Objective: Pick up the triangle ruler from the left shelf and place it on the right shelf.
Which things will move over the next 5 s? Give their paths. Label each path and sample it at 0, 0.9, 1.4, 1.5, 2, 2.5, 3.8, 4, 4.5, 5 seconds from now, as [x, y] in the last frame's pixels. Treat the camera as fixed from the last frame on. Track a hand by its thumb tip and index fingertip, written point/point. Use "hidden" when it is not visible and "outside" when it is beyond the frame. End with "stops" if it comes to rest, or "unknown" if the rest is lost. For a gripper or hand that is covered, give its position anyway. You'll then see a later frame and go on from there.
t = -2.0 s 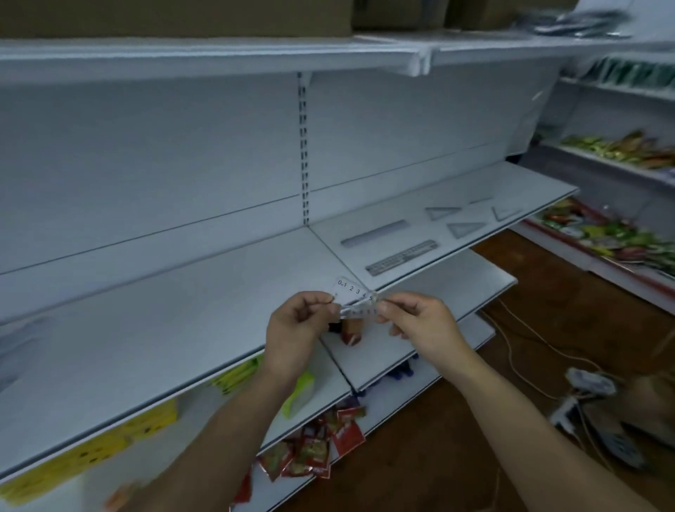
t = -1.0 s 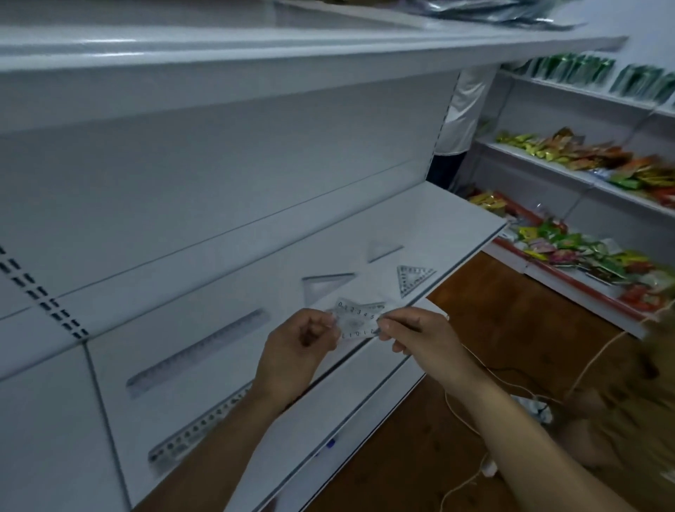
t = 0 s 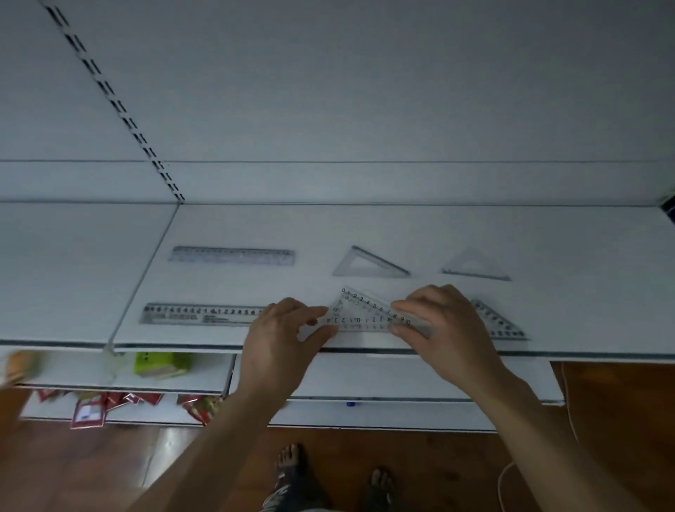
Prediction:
left hand: [333, 326]/[326, 309] [331, 330]/[325, 315] [329, 329]/[324, 312] [330, 330]/[323, 313] [225, 347]/[218, 329] outside outside outside outside outside
right hand: [392, 328]/[394, 305] [386, 328]/[386, 310] [387, 329]/[388, 314] [388, 330]/[389, 311] [301, 304]/[298, 291] outside outside outside outside outside

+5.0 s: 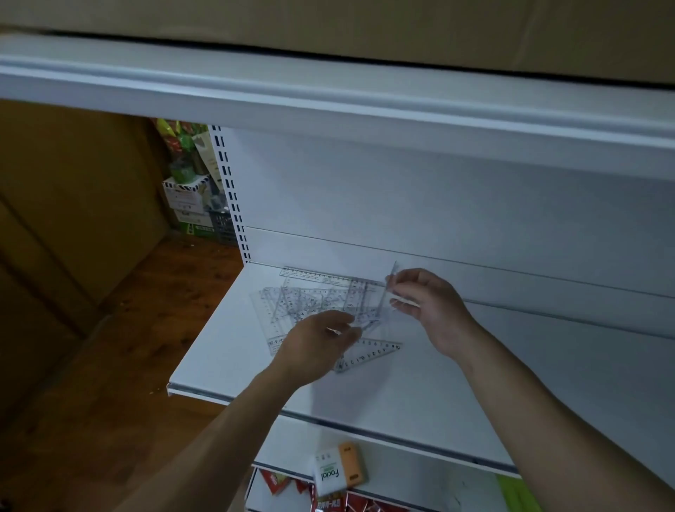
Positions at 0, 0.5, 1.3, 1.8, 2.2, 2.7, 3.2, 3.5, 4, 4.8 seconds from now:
small translucent triangle ruler: [384, 299] [365, 300] [512, 371] outside outside outside outside outside outside outside
left hand: [359, 323]/[357, 316] [350, 298]/[352, 292] [489, 358]/[497, 352] outside outside outside outside outside outside outside
right hand: [392, 286]/[394, 282] [391, 283]/[379, 273] [537, 374]/[526, 370] outside outside outside outside outside outside outside

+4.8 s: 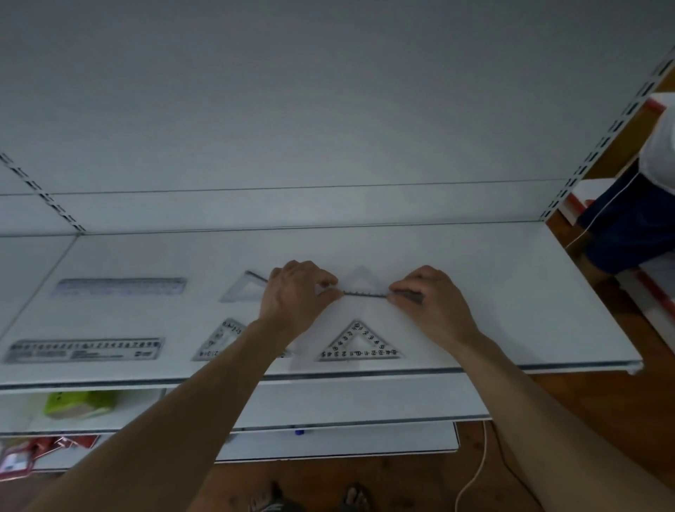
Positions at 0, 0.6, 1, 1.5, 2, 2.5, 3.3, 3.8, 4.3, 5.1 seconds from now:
left hand: [339, 283]/[334, 276] [340, 281]/[337, 276] [325, 285]/[318, 273] outside outside outside outside outside outside outside
right hand: [389, 296]/[391, 288] [393, 287]/[393, 283] [397, 277]/[391, 274] [118, 297]/[123, 281] outside outside outside outside outside outside

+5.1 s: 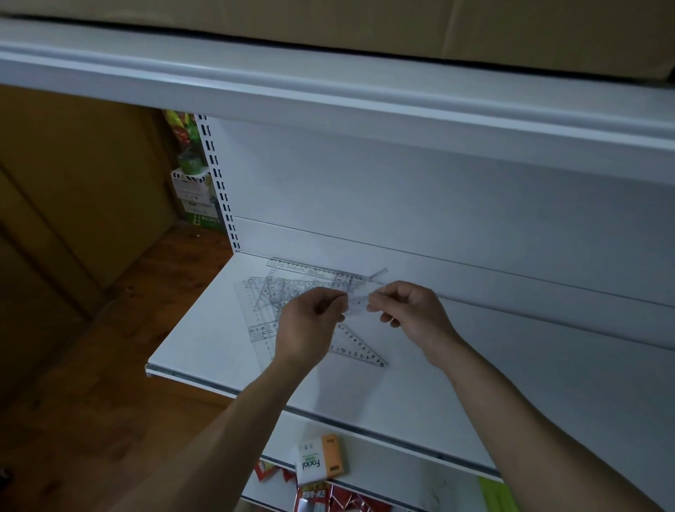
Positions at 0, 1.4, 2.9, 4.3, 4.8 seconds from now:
small translucent triangle ruler: [363, 291] outside outside outside outside
left hand: [341, 298]/[347, 299] outside outside outside outside
right hand: [371, 295]/[370, 299] outside outside outside outside

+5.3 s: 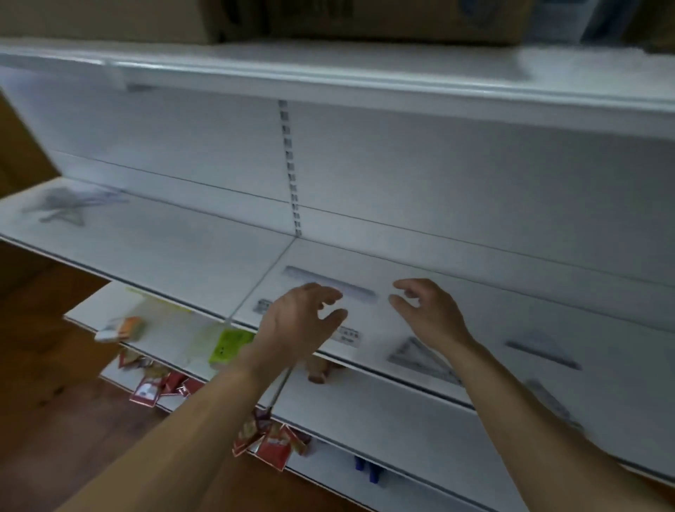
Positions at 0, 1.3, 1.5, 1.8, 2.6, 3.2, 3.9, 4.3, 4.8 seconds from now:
clear triangle ruler with black numbers: [67, 215] [67, 215] [67, 215] [62, 214] [71, 220] [81, 222] [76, 209] [79, 207] [139, 272]
left hand: [345, 308]/[342, 293] outside [6, 218]/[10, 215] [28, 203]/[38, 200] [35, 208]/[49, 205] [58, 221]/[78, 212] [62, 206]/[60, 203] [61, 206]/[65, 200] [118, 264]/[125, 261]
right hand: [392, 294]/[393, 283] [48, 220]/[59, 210] [47, 214]/[62, 204] [53, 215]/[73, 206] [71, 218]/[86, 217] [81, 225]/[94, 224] [75, 212]/[80, 213] [78, 214]/[79, 214] [139, 289]/[135, 287]

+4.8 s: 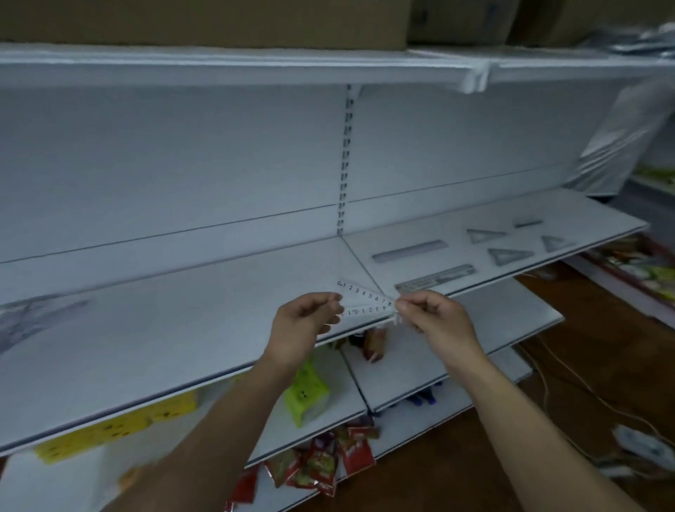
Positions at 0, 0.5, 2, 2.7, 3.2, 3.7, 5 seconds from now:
clear triangle ruler with black numbers: [361, 301] [495, 284] [503, 255] [488, 266] [488, 266] [487, 266] hidden
left hand: [338, 306]/[341, 300] [487, 278]/[490, 277] [530, 248]/[512, 240] [507, 257]/[490, 257] [510, 255]/[491, 258] [511, 254]/[492, 257] [321, 445]/[275, 445]
right hand: [398, 305]/[396, 305] [539, 287]/[538, 286] [547, 240]/[544, 235] [531, 249]/[523, 248] [531, 253]/[524, 251] [530, 256]/[524, 251] [299, 361]/[276, 349]

